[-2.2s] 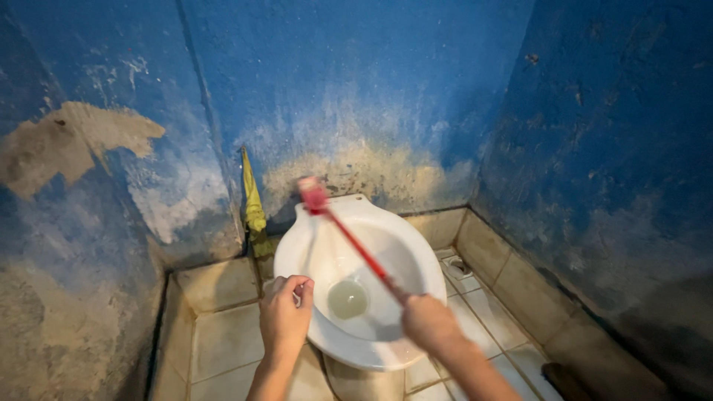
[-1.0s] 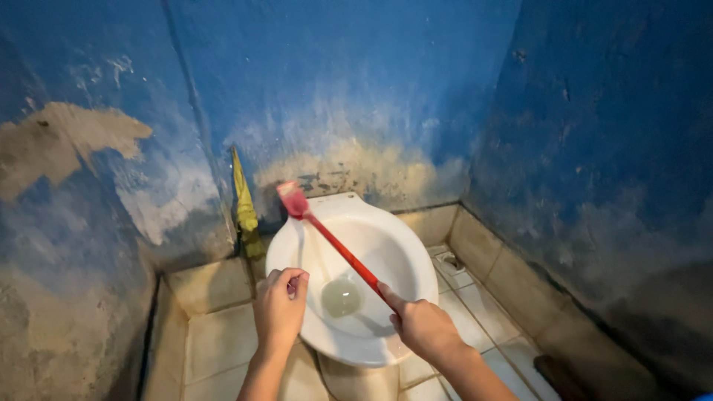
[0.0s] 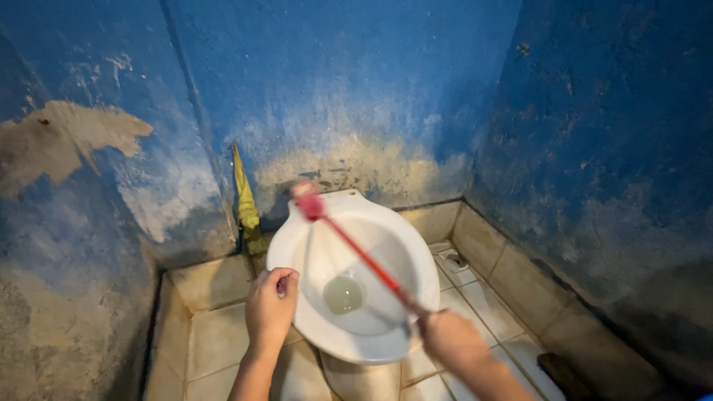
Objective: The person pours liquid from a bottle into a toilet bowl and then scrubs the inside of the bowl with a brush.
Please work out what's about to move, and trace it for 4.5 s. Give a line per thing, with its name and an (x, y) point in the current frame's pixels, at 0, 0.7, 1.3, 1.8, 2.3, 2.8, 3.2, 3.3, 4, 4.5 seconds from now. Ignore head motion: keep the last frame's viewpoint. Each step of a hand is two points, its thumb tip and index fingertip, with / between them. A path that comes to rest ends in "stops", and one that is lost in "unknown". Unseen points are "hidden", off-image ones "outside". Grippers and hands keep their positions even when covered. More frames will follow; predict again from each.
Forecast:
red long-handled toilet brush: (372, 265) (360, 260) (365, 252) (378, 264) (405, 270) (421, 272) (411, 258) (418, 258) (347, 258) (360, 253)
left hand: (296, 275)/(291, 275) (299, 275)/(295, 274) (298, 276)/(295, 275) (302, 273)/(298, 273) (306, 274)/(303, 275) (307, 276)/(303, 276) (307, 280)/(304, 280) (308, 282)/(303, 282) (302, 284)/(300, 286) (300, 285)/(299, 287)
right hand: (425, 326)/(419, 315) (398, 317)/(391, 306) (413, 307)/(388, 272) (426, 331)/(405, 298) (448, 348)/(442, 338) (463, 350)/(453, 327) (450, 332)/(451, 333) (445, 332)/(446, 335) (397, 318)/(374, 277) (392, 314)/(381, 272)

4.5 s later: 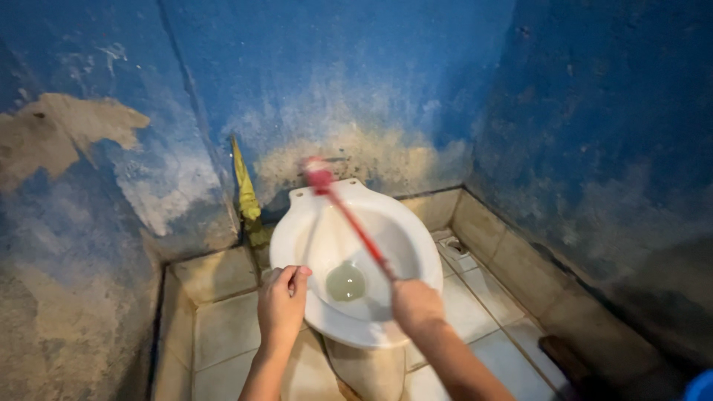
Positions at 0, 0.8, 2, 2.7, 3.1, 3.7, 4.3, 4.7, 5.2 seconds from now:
red long-handled toilet brush: (364, 238) (371, 250) (376, 258) (440, 247) (428, 253) (476, 273) (483, 269) (458, 248) (455, 248)
left hand: (306, 271)/(305, 273) (287, 276)/(288, 277) (319, 258)/(320, 260) (319, 259)/(320, 260) (325, 258)/(326, 259) (321, 262)/(322, 262) (337, 255)/(339, 255) (338, 253)/(339, 252) (333, 258)/(335, 258)
right hand: (398, 298)/(386, 257) (429, 310)/(401, 273) (434, 322)/(420, 299) (481, 320)/(459, 276) (480, 331)/(454, 281) (578, 348)/(529, 295) (560, 336)/(522, 292) (549, 304)/(510, 269) (574, 292)/(518, 261)

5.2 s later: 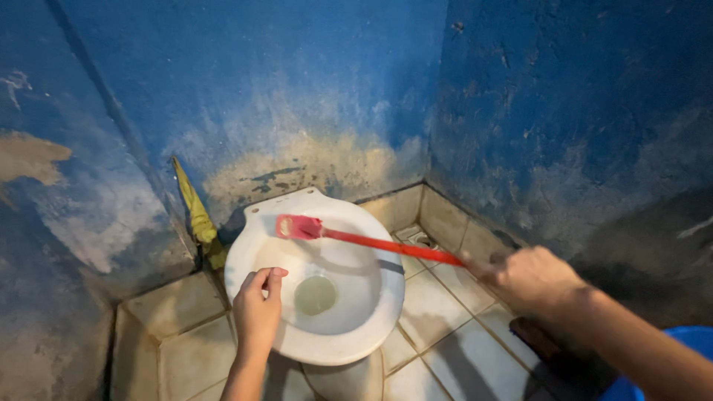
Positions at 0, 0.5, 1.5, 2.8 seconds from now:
red long-handled toilet brush: (399, 248) (396, 224) (385, 252) (383, 234)
right hand: (510, 277)/(458, 253) (461, 227)/(430, 210) (416, 252)/(418, 246) (413, 247)/(413, 238)

